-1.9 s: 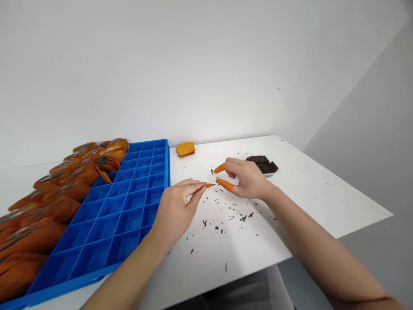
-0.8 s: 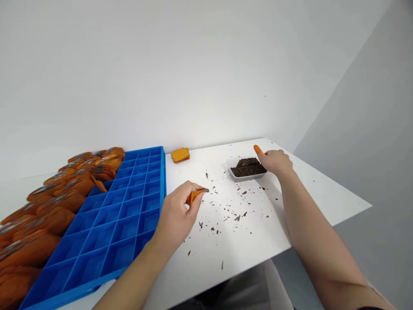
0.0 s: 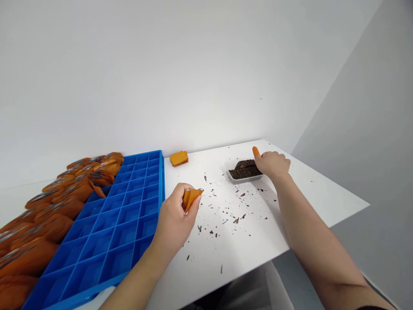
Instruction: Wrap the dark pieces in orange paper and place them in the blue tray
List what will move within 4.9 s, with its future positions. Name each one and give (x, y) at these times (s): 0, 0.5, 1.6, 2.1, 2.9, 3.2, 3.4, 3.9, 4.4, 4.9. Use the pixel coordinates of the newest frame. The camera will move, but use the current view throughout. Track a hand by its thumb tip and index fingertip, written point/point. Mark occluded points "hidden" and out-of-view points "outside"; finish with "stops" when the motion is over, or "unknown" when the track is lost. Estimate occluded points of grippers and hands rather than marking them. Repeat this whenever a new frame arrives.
orange paper pouch: (191, 197) (193, 198) (199, 203) (198, 202) (199, 203) (199, 203) (198, 204) stops
left hand: (198, 196)/(195, 195) (200, 195)/(196, 195) (203, 201)/(201, 198) stops
right hand: (254, 153)/(261, 162) (245, 152)/(257, 165) (230, 162)/(248, 169) (235, 162)/(249, 163) (237, 166)/(252, 164) (237, 164)/(252, 163) (238, 160)/(251, 160) (234, 167)/(241, 164) (236, 162)/(246, 163) (235, 162)/(248, 162)

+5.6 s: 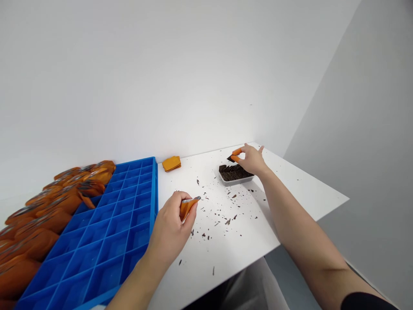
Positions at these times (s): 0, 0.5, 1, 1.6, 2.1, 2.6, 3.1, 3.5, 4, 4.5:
orange paper pouch: (187, 207) (184, 204) (183, 204) (184, 206) (184, 208) (183, 209) (181, 203) (182, 197) (103, 183) (86, 193)
dark square piece: (231, 158) (232, 146) (194, 188) (192, 198) (190, 203) (186, 202) hidden hidden hidden hidden
left hand: (196, 203)/(190, 203) (193, 200)/(186, 197) (194, 201)/(184, 195) (193, 205)/(187, 196) (193, 204)/(188, 195) (190, 204)/(188, 195) (188, 201)/(190, 201) (186, 201)/(183, 201) (191, 218)/(183, 208) (200, 222)/(198, 200)
right hand: (234, 157)/(233, 158) (236, 145)/(237, 143) (203, 191)/(201, 187) (204, 198)/(201, 194) (196, 202)/(194, 195) (194, 207)/(194, 199) (193, 198)/(194, 192) (192, 190)/(194, 187) (103, 180)/(113, 176) (84, 193)/(86, 190)

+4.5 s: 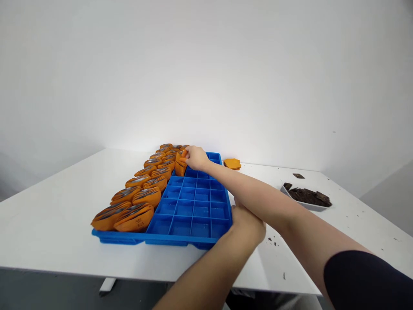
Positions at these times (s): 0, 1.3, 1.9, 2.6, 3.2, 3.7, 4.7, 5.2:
orange paper pouch: hidden hidden (231, 162) (255, 159) (292, 184) (285, 193) (283, 191) (283, 202)
dark square piece: hidden hidden hidden hidden hidden (361, 190) (324, 192) (328, 190)
left hand: (267, 222)/(264, 202) (264, 216)/(250, 205) (263, 217)/(252, 208) (264, 213)/(254, 205) (285, 181)/(275, 165) (288, 195)/(298, 195) (282, 192)/(278, 199) (296, 202)/(284, 206)
right hand: (181, 160)/(183, 159) (225, 156)/(222, 156) (235, 169)/(234, 165) (263, 161)/(261, 161) (302, 190)/(294, 188) (295, 197)/(291, 195) (324, 192)/(329, 193) (328, 189)/(337, 193)

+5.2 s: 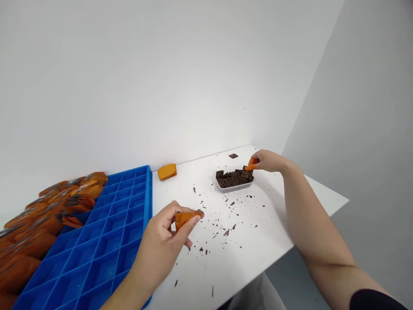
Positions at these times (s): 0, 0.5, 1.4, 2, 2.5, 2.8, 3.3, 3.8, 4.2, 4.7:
orange paper pouch: (187, 220) (189, 217) (188, 216) (186, 217) (187, 221) (187, 220) (183, 219) (184, 218) (187, 222) (169, 182)
dark square piece: (247, 170) (206, 186) (195, 209) (189, 211) (188, 218) (188, 217) (188, 214) (187, 211) hidden hidden
left hand: (198, 214)/(193, 221) (201, 215)/(192, 215) (201, 218)/(191, 205) (192, 215)/(188, 207) (191, 221)/(191, 209) (190, 219)/(191, 209) (188, 215)/(190, 213) (189, 214)/(192, 216) (192, 217)/(194, 219) (197, 224)/(188, 211)
right hand: (245, 170)/(253, 169) (213, 184)/(218, 180) (206, 201)/(208, 197) (198, 216)/(202, 208) (195, 222)/(196, 213) (196, 220)/(197, 211) (193, 215)/(189, 210) (195, 216)/(191, 204) (195, 216)/(197, 214) (181, 178)/(184, 177)

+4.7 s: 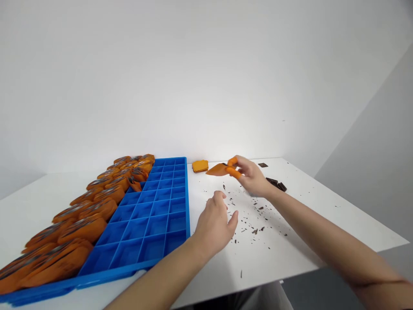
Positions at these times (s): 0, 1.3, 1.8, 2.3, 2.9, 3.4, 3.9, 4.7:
orange paper pouch: (217, 170) (137, 178) (134, 181) hidden hidden hidden hidden hidden
orange paper pouch: hidden hidden hidden hidden (197, 165) (197, 165) (200, 163) (223, 195)
left hand: (233, 212)/(225, 199) (242, 213)/(241, 199) unknown
right hand: (229, 168)/(230, 169) (139, 182)/(139, 181) (133, 185)/(137, 183) (145, 174)/(145, 178) (204, 173)/(201, 166) (206, 169)/(203, 168) (208, 164)/(206, 164) (235, 196)/(236, 195)

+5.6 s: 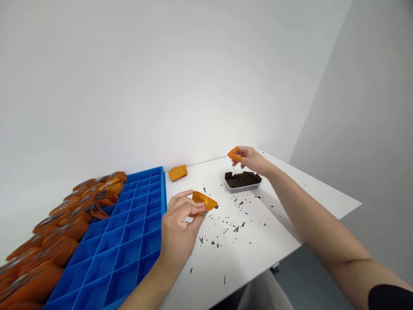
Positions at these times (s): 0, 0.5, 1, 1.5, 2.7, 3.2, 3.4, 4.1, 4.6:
orange paper pouch: (205, 201) (202, 205) (211, 211) (209, 209) (193, 205) (190, 204) (188, 202) (189, 200) (192, 201)
dark square piece: (241, 160) (241, 160) (242, 157) (244, 155) (195, 190) (186, 191) (183, 191) (190, 188) (193, 188)
left hand: (203, 207)/(203, 214) (197, 209)/(198, 221) (202, 214)/(206, 219) (204, 213)/(209, 213) (203, 198)/(178, 194) (203, 199)/(187, 195) (200, 197)/(191, 196) (200, 199)/(195, 198) (200, 199)/(195, 212)
right hand: (229, 157)/(229, 157) (240, 156)/(249, 158) (238, 157)/(247, 156) (240, 157)/(244, 155) (190, 188)/(193, 185) (187, 193)/(194, 191) (190, 188)/(189, 192) (197, 181)/(191, 188) (200, 169)/(192, 185)

